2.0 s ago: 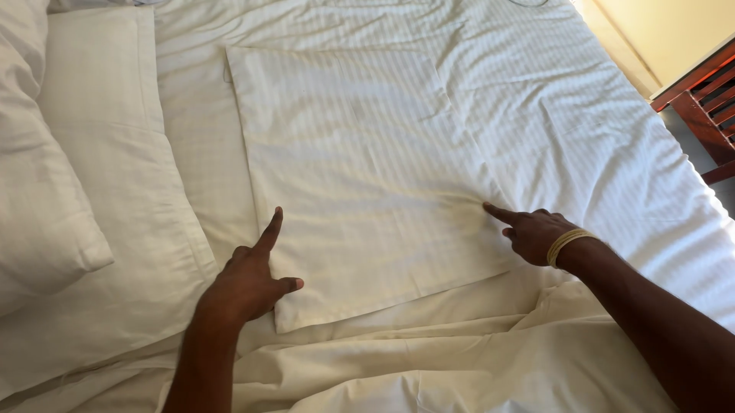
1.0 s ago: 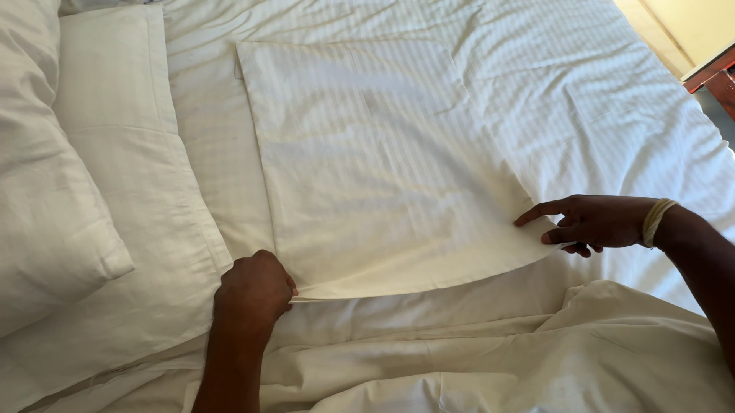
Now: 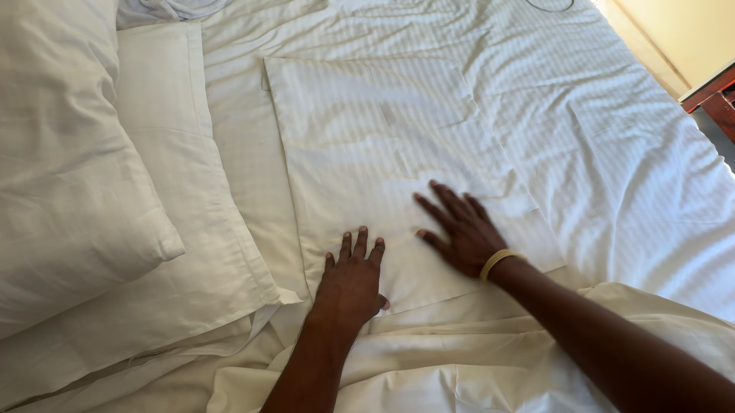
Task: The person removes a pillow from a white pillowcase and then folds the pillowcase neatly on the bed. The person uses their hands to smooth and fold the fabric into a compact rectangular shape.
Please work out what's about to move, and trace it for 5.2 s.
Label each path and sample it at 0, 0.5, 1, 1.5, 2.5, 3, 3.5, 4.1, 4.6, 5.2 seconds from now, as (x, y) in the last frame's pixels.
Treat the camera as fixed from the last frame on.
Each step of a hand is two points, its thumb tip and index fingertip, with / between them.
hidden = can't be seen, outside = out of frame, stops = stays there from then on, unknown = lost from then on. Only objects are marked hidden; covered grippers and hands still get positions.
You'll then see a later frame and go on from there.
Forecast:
left hand: (384, 306)/(377, 238) (422, 307)/(386, 225) (388, 211)/(350, 185) (402, 198)/(377, 173) (357, 181)/(326, 159) (398, 153)/(376, 136) (366, 122)/(347, 101) (346, 122)/(309, 104) stops
right hand: (421, 231)/(419, 192) (424, 226)/(420, 188) (424, 225)/(420, 190) (422, 228)/(417, 191) (433, 128)/(439, 104) (383, 161)/(385, 128) (384, 160)/(386, 128) (384, 111)/(391, 87) (358, 133)/(346, 115) (365, 158)/(358, 130)

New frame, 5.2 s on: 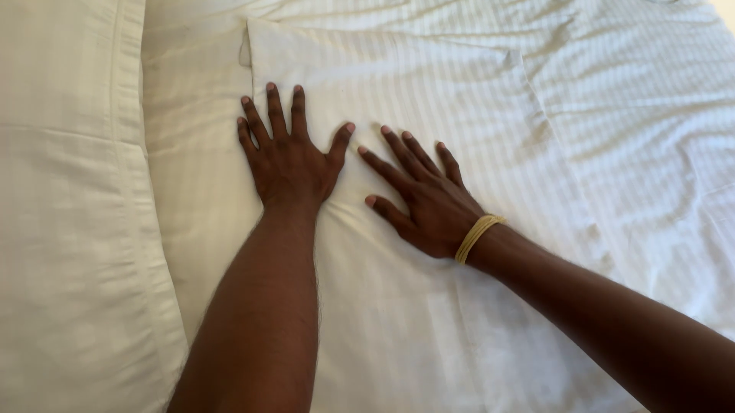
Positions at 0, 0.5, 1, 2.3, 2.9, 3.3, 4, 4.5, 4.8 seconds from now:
white striped pillowcase: (413, 212) (416, 214) (418, 217) (420, 343) (430, 269) (431, 268) (415, 230) (411, 200) (413, 204)
left hand: (350, 126)/(293, 87) (347, 130)/(292, 98) (348, 133)/(295, 100) (379, 326)/(320, 281) (410, 329)/(346, 272) (447, 343)/(401, 269) (464, 369)/(381, 233) (438, 346)/(352, 217) (486, 402)/(460, 349)
right hand: (374, 192)/(368, 140) (443, 168)/(444, 125) (448, 169)/(447, 125) (453, 310)/(461, 262) (458, 315)/(466, 248) (434, 344)/(424, 276) (437, 288)/(435, 222) (471, 249)/(476, 188) (447, 324)/(427, 229)

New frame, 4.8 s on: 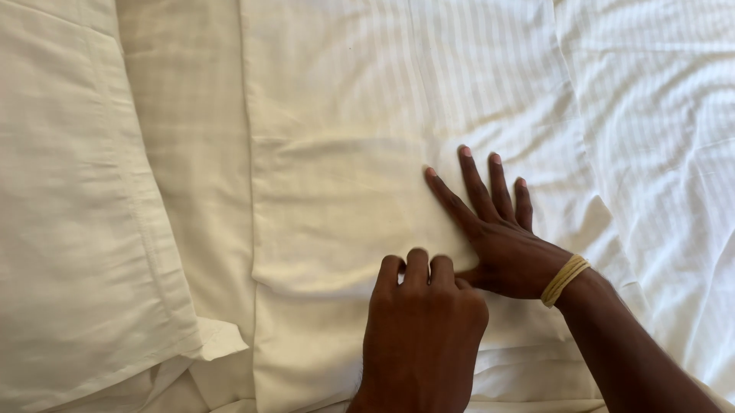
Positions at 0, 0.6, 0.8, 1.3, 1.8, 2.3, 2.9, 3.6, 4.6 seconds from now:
white striped pillowcase: (413, 143) (417, 147) (413, 146) (410, 149) (414, 152) (417, 146) (426, 140) (414, 149) (436, 127)
left hand: (456, 335)/(439, 288) (508, 361)/(499, 345) (522, 386)/(504, 384) (347, 282)/(308, 217) (290, 326)/(327, 238) (381, 247)/(332, 143) (437, 222)/(367, 123) (333, 191)/(270, 108) (271, 86)/(262, 93)
right hand: (430, 264)/(424, 172) (420, 265)/(428, 167) (418, 263)/(426, 166) (417, 263)/(425, 165) (416, 265)/(424, 167) (411, 258)/(424, 159) (478, 171)/(531, 111) (471, 190)/(528, 125) (604, 99)/(605, 85)

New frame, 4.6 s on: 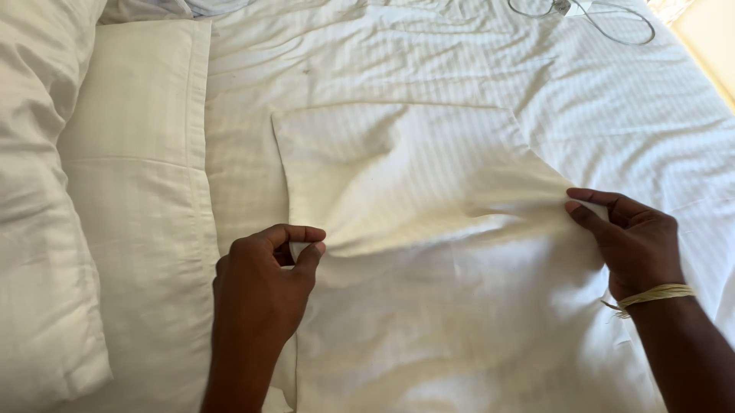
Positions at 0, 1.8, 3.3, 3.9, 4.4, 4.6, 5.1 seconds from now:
white striped pillowcase: (442, 247) (515, 352) (439, 276) (436, 247) (433, 246) (433, 251) (431, 244)
left hand: (323, 241)/(315, 243) (163, 253)/(157, 253) (325, 384)/(295, 369) (295, 171)/(283, 169) (299, 162)/(301, 156) (300, 165)/(300, 156) (296, 163)/(292, 154)

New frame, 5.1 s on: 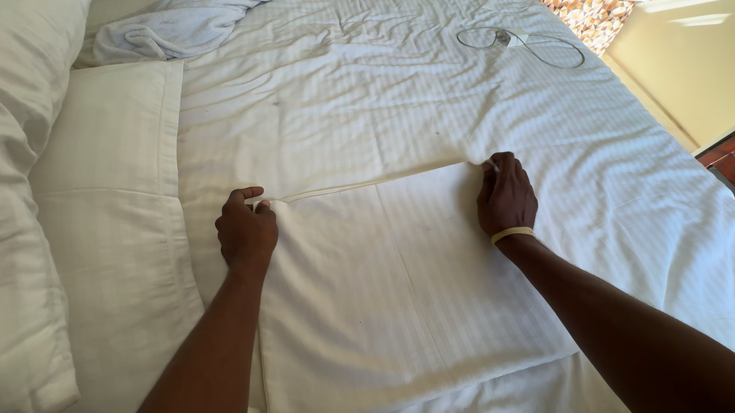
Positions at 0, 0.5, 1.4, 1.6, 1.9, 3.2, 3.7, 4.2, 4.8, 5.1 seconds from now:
white striped pillowcase: (402, 278) (404, 297) (413, 338) (414, 345) (424, 366) (422, 371) (417, 365) (418, 356) (421, 364) (422, 362)
left hand: (266, 208)/(262, 199) (308, 230)/(279, 206) (391, 355)/(343, 310) (395, 385)/(348, 336) outside/(321, 374) outside outside outside outside outside
right hand: (486, 170)/(488, 167) (466, 191)/(492, 170) (444, 305)/(458, 251) (418, 376)/(421, 312) (509, 365)/(514, 307) outside outside outside outside outside

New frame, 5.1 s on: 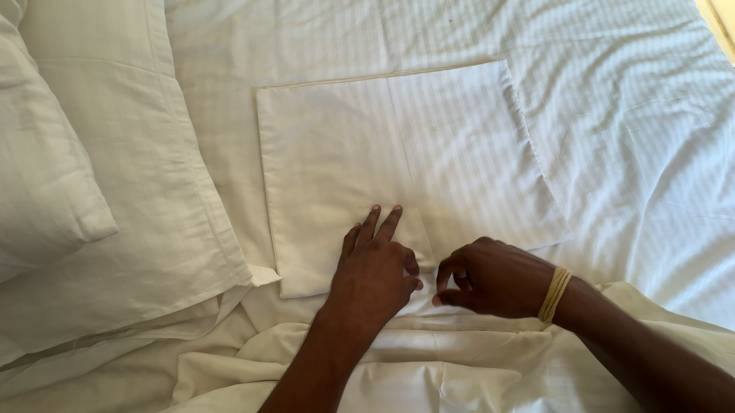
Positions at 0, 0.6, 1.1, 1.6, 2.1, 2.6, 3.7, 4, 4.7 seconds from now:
white striped pillowcase: (402, 174) (397, 177) (395, 177) (399, 168) (410, 159) (399, 157) (390, 155) (390, 156) (379, 150)
left hand: (416, 283)/(410, 269) (313, 275)/(262, 206) (306, 262)/(299, 231) (304, 238)/(283, 239) (388, 194)/(373, 168) (407, 209)/(406, 182) (412, 210)/(411, 184) (413, 207)/(416, 177) (398, 195)/(394, 179)
right hand: (437, 303)/(442, 292) (506, 230)/(530, 166) (530, 217)/(525, 190) (559, 211)/(553, 213) (471, 179)/(473, 155) (444, 205)/(440, 190) (423, 236)/(415, 198) (421, 239)/(418, 193) (432, 230)/(411, 207)

